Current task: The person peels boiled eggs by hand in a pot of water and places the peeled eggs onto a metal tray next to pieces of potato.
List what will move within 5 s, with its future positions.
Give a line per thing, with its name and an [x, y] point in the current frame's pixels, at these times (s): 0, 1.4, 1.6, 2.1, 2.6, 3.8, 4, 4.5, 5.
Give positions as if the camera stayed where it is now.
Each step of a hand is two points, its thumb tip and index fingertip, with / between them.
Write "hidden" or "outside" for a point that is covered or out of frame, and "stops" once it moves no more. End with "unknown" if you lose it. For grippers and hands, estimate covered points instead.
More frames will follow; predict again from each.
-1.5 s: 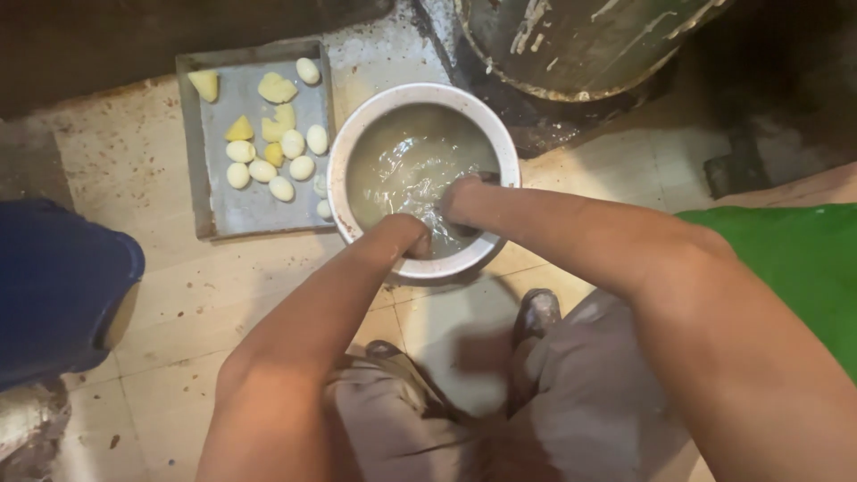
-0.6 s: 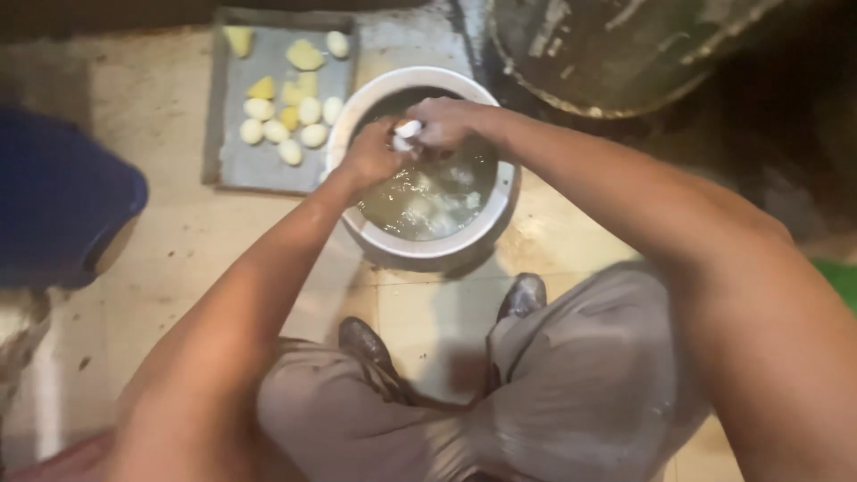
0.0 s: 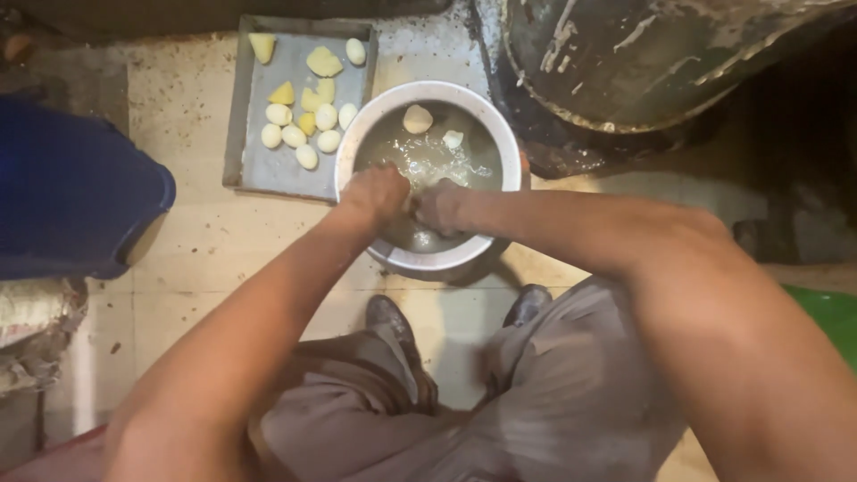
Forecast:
white boiled egg: hidden hidden [416, 169] [410, 153] [390, 143] [403, 137] [407, 144] [389, 144] [365, 145]
left hand: [397, 202]/[391, 193] [398, 186]/[406, 180] [413, 188]/[415, 153] [437, 180]/[434, 141] [427, 156]/[426, 129] [384, 94]/[429, 119] [384, 96]/[429, 120] [387, 98]/[437, 125] [379, 80]/[421, 105]
right hand: [439, 229]/[426, 223] [441, 205]/[446, 208] [415, 162]/[421, 179] [409, 134]/[420, 160] [412, 111]/[407, 144] [403, 162]/[406, 120] [404, 164]/[405, 130] [407, 122]/[421, 153] [406, 98]/[399, 104]

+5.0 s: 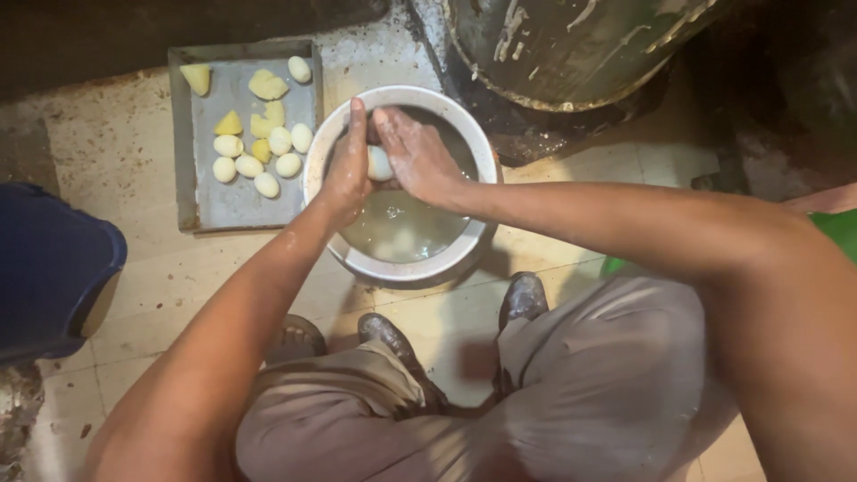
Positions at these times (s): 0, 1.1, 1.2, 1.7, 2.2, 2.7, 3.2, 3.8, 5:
white boiled egg: [379, 163] [298, 179] stops
white boiled egg: hidden hidden hidden [447, 240] [434, 215] [419, 189] [402, 159] [394, 155] [387, 151]
left hand: [352, 105]/[395, 124] [318, 101]/[303, 65] [366, 130]/[374, 100] [384, 210]/[389, 200] [381, 197]/[387, 191] [384, 188]/[388, 182] [398, 150]/[404, 146] [396, 170]/[392, 137] [383, 149]/[386, 142]
right hand: [384, 119]/[375, 125] [453, 244]/[441, 238] [446, 244]/[431, 234] [446, 246]/[444, 244] [446, 244]/[440, 243] [453, 253]/[443, 251] [407, 143]/[404, 135] [406, 148]/[403, 141] [421, 162]/[415, 131]

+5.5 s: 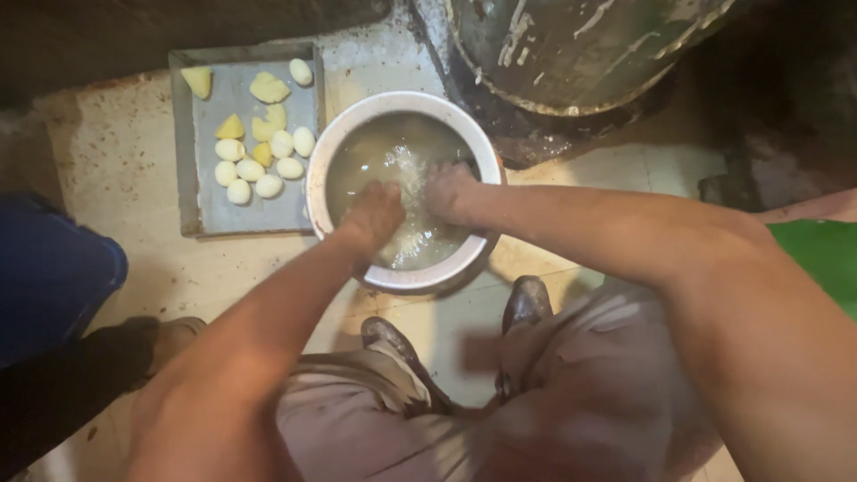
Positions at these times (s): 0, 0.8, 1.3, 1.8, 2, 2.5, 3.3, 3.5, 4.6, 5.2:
white boiled egg: [362, 131] [318, 91] [222, 193] stops
white boiled egg: hidden hidden hidden hidden hidden hidden [424, 217] [437, 229] [393, 148] [383, 145]
left hand: [375, 231]/[384, 219] [325, 50]/[337, 68] [209, 92]/[213, 84] [376, 208]/[380, 200] [374, 217]/[374, 210] [361, 169]/[374, 143] [369, 182]/[379, 177] [369, 186]/[380, 177] [389, 145]/[368, 123] [394, 155]/[384, 130]
right hand: [451, 230]/[442, 210] [456, 241]/[451, 236] [414, 214]/[396, 195] [439, 242]/[434, 239] [444, 242]/[436, 241] [424, 192]/[405, 183] [419, 224]/[413, 226] [424, 231]/[420, 241] [392, 132]/[387, 130] [411, 132]/[405, 113]

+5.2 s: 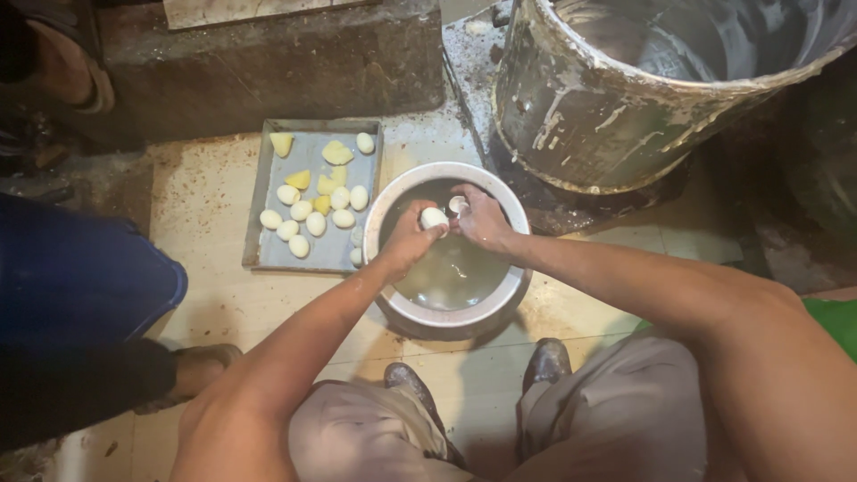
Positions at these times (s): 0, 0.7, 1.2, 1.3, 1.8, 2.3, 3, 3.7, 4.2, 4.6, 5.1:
left hand: [444, 229]/[436, 206] [436, 221]/[431, 196] [430, 217]/[425, 195] [428, 214]/[423, 193] [437, 228]/[429, 200] [439, 229]/[432, 204] [442, 232]/[433, 206] [435, 221]/[438, 214] [417, 279]/[423, 272] [405, 288]/[408, 279] [404, 298]/[413, 292]
right hand: [459, 210]/[454, 194] [448, 205]/[437, 205] [445, 208]/[435, 202] [447, 208]/[436, 198] [443, 217]/[435, 207] [443, 212]/[443, 207] [439, 214]/[439, 216] [448, 212]/[444, 210] [470, 275]/[464, 229] [471, 253]/[461, 225] [477, 269]/[461, 255]

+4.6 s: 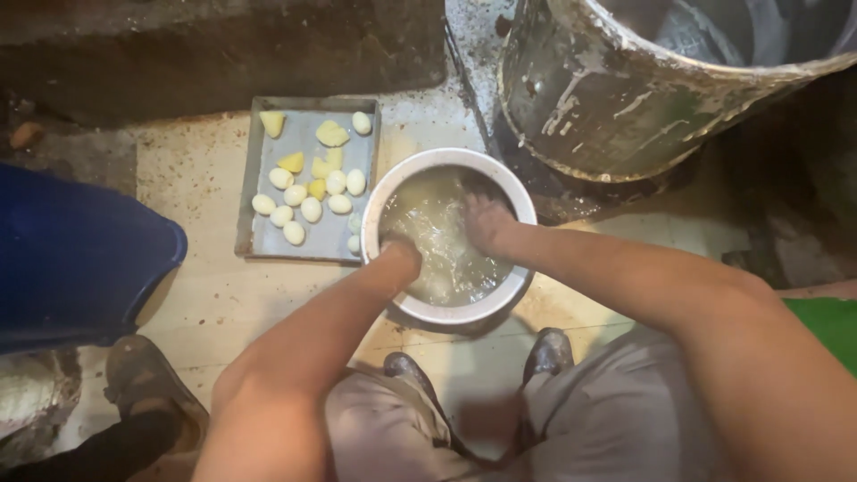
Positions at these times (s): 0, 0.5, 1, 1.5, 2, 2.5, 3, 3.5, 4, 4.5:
white boiled egg: hidden hidden [436, 198] [427, 187] [418, 184] hidden hidden hidden [309, 229] [309, 229]
left hand: [405, 270]/[409, 261] [404, 280]/[413, 274] [448, 201]/[440, 190] [456, 181]/[438, 183] [447, 174]/[429, 177] [350, 245]/[350, 233] [335, 229]/[340, 211] [377, 158]/[389, 140] [407, 274]/[424, 254] [416, 304]/[425, 291]
right hand: [473, 234]/[462, 205] [479, 251]/[463, 237] [446, 251]/[456, 247] [446, 260]/[459, 249] [464, 259]/[465, 250] [464, 264]/[465, 258] [464, 268]/[464, 260] [466, 260]/[471, 256] [495, 275]/[483, 269] [473, 262]/[464, 255]

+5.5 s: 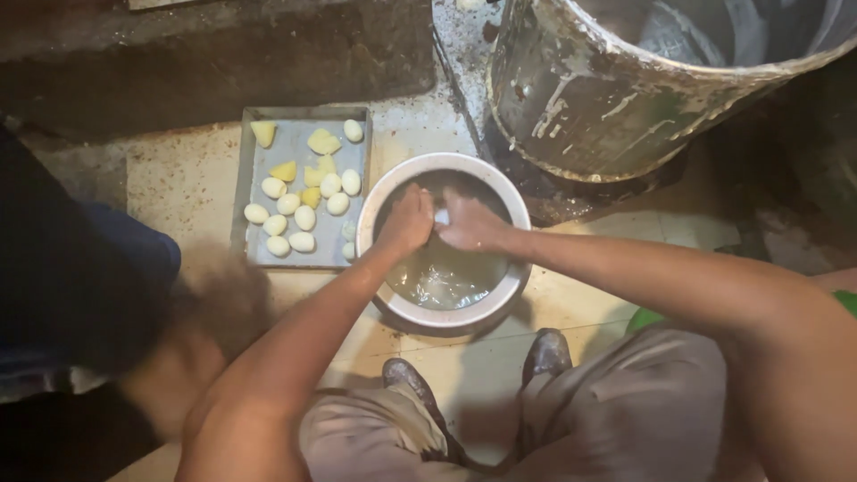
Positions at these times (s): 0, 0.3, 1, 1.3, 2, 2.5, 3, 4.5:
white boiled egg: [441, 217] [440, 266] [452, 280] [443, 233] [438, 186] [435, 189] [430, 204] [417, 222]
left hand: [426, 192]/[419, 188] [434, 206]/[430, 210] [431, 204]/[429, 202] [429, 192]/[425, 201] [426, 183]/[438, 174] [427, 195]/[436, 172] [421, 192]/[438, 186] [431, 234]/[422, 212]
right hand: [441, 232]/[441, 215] [432, 261]/[435, 271] [442, 268]/[440, 280] [443, 236]/[437, 239] [445, 175]/[439, 172] [442, 181]/[435, 175] [456, 184]/[447, 167] [463, 221]/[450, 190]

